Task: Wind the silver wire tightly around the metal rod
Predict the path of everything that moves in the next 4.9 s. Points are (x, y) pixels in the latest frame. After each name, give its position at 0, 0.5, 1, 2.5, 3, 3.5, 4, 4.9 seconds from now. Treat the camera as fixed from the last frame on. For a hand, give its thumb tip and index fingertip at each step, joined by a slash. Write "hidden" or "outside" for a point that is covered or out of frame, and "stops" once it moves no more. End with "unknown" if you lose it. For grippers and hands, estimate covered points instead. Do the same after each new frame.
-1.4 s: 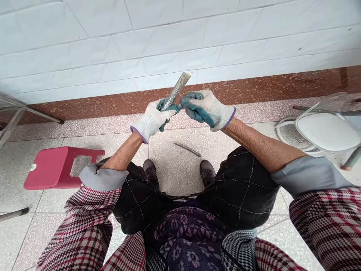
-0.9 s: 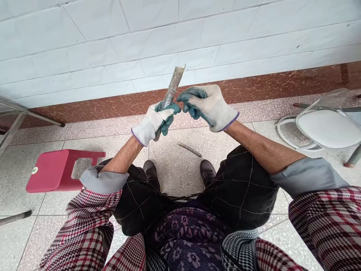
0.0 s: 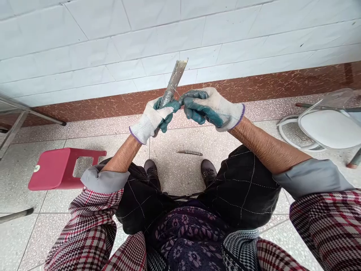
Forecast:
metal rod wrapped with silver wire: (170, 90) (174, 92) (172, 90) (173, 93) (173, 92) (166, 92) (168, 94) (169, 100)
thin metal rod: (190, 152) (187, 149) (190, 143) (185, 146) (186, 152) stops
left hand: (183, 106)/(173, 108) (185, 110)/(174, 110) (185, 107)/(172, 110) (182, 110)/(174, 110) (180, 111)/(174, 110) (179, 105)/(172, 108) (177, 112)/(173, 110) (168, 110)/(163, 103)

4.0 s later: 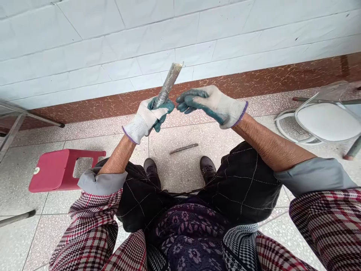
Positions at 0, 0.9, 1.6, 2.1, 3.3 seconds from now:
metal rod wrapped with silver wire: (164, 92) (165, 99) (162, 93) (161, 91) (172, 106)
thin metal rod: (184, 148) (182, 151) (180, 158) (182, 159) (170, 166)
left hand: (174, 110)/(170, 108) (165, 108)/(160, 102) (159, 102)/(154, 88) (157, 98)/(155, 84) (174, 112)/(169, 103)
right hand: (183, 101)/(181, 103) (175, 95)/(180, 105) (175, 96)/(175, 99) (179, 86)/(178, 96) (176, 113)/(181, 113)

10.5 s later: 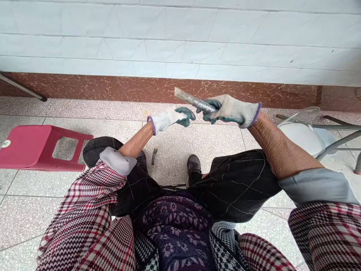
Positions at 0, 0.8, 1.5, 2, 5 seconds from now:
metal rod wrapped with silver wire: (200, 104) (198, 99) (198, 122) (189, 107) (192, 95)
thin metal rod: (154, 156) (165, 136) (167, 141) (169, 144) (158, 135)
left hand: (189, 119)/(192, 116) (185, 106)/(189, 111) unknown
right hand: (205, 118)/(201, 114) (200, 117)/(197, 113) (204, 135)/(200, 128) (191, 118)/(193, 117) (195, 108)/(193, 105)

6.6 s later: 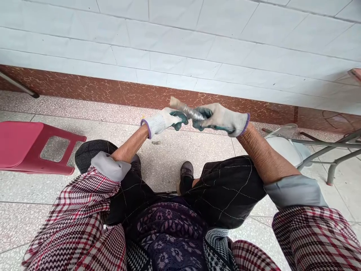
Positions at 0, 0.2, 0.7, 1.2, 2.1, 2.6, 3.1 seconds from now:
metal rod wrapped with silver wire: (192, 113) (192, 110) (188, 131) (200, 95) (196, 95) (185, 109) (196, 104)
thin metal rod: (156, 142) (161, 143) (157, 140) (160, 147) (156, 155) (160, 147) hidden
left hand: (181, 124)/(186, 126) (180, 129)/(186, 130) (177, 120)/(179, 123) (181, 123)/(187, 123) (171, 133)/(175, 135) (172, 121)/(174, 122) (183, 131)/(181, 129)
right hand: (195, 127)/(191, 124) (199, 121)/(197, 118) (193, 138)/(190, 133) (194, 108)/(192, 100) (185, 100)/(188, 92) (192, 116)/(189, 113) (198, 115)/(196, 112)

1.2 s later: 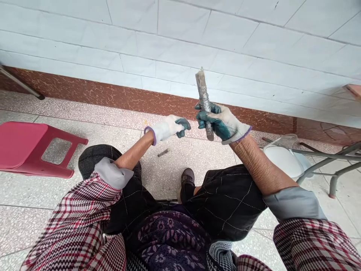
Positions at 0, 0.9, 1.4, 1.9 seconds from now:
metal rod wrapped with silver wire: (205, 104) (201, 103) (189, 115) (199, 111)
thin metal rod: (163, 153) (159, 161) (163, 153) hidden
left hand: (184, 130)/(191, 130) (175, 139)/(179, 141) (176, 127)/(178, 128) (187, 138)/(184, 135)
right hand: (199, 116)/(197, 108) (191, 108)/(193, 100) (195, 123)/(193, 120) (201, 122)/(199, 119)

